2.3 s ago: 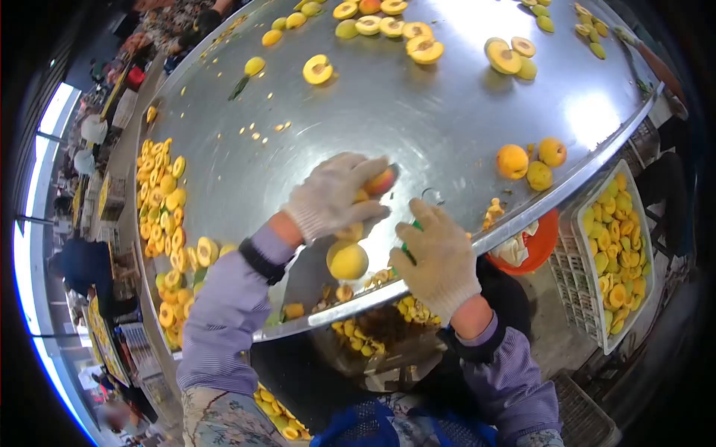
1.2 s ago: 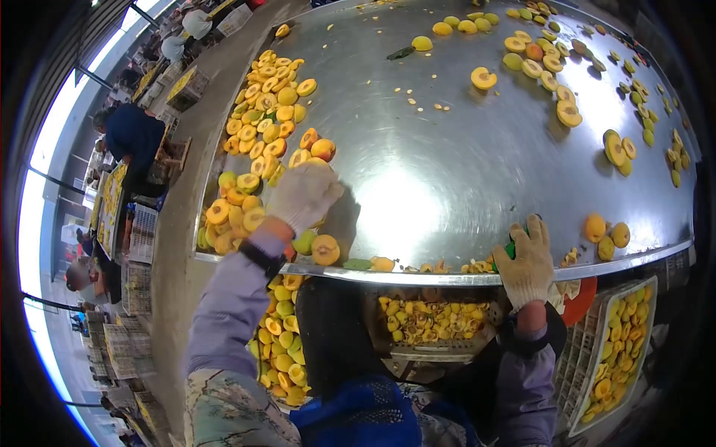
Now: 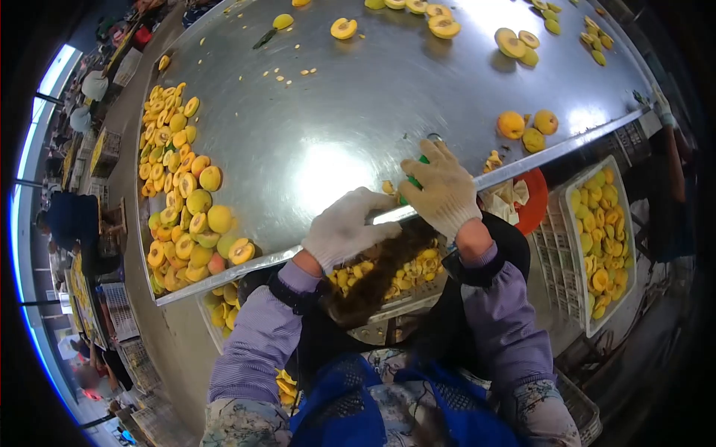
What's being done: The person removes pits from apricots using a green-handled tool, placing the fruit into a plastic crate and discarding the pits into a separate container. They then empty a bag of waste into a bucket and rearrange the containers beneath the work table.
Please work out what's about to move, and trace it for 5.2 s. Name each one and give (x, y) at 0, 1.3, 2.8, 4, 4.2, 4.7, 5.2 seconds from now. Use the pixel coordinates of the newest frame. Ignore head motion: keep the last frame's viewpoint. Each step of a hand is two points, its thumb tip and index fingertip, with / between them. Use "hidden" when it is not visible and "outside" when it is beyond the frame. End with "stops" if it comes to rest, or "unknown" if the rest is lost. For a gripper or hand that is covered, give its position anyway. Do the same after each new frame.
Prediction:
left hand: (394, 229)/(388, 206) (378, 238)/(372, 216) (382, 287)/(373, 273) (340, 235)/(333, 225) (345, 226)/(338, 216) (425, 262)/(430, 255) (388, 268)/(398, 257)
right hand: (407, 179)/(414, 168) (436, 202)/(436, 194) (441, 200)/(439, 198) (435, 202)/(432, 192) (428, 201)/(430, 189) (427, 204)/(433, 197) (434, 206)/(436, 196)

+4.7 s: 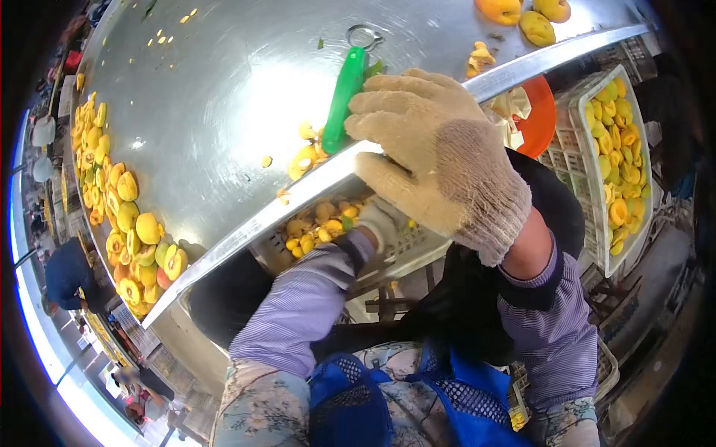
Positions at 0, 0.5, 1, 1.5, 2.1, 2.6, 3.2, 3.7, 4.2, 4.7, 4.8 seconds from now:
orange bucket with a crumpled bag: (525, 115) (525, 115) (525, 115) (525, 115) (525, 115) (488, 102) (547, 225) (580, 251) stops
white crate of pits and scraps: (345, 232) (345, 232) (345, 232) (345, 232) (345, 232) (345, 232) (345, 232) (345, 232) (362, 227) (351, 208) (351, 210)
left hand: (405, 210)/(411, 197) (358, 225)/(369, 207) (353, 248)/(366, 239) (379, 219)/(383, 207) (337, 189)/(357, 124) (330, 181)/(349, 114) (333, 175)/(347, 117) (342, 189)/(348, 128) (349, 297)/(325, 255) (263, 211)/(247, 204) (257, 207)/(248, 200)
right hand: (367, 155)/(377, 138) (380, 157)/(382, 136) (380, 158)/(391, 145) (383, 167)/(379, 136) (583, 157)/(569, 138) (506, 149)/(502, 148) (546, 262)/(535, 261) (558, 283)/(555, 270) (402, 312)/(409, 291) (407, 278)/(409, 255) (407, 277)/(410, 264)

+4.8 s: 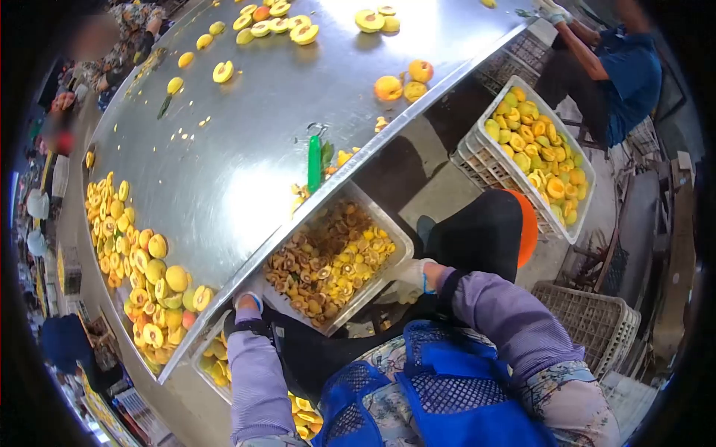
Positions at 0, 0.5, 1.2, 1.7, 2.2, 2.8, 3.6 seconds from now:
white crate of pits and scraps: (333, 259) (335, 261) (374, 207) (370, 205) (369, 205) (412, 175) (374, 168)
left hand: (261, 268)/(252, 266) (261, 276)/(252, 270) (321, 250)/(325, 248) (318, 246)/(333, 249) (320, 243)/(329, 245) (368, 194)/(378, 192) (292, 231)/(298, 231)
right hand: (382, 286)/(385, 282) (388, 262)/(385, 271) (360, 266)/(368, 270) (340, 252)/(330, 265) (363, 249)/(353, 253) (396, 185)/(398, 193) (396, 178)/(399, 165)

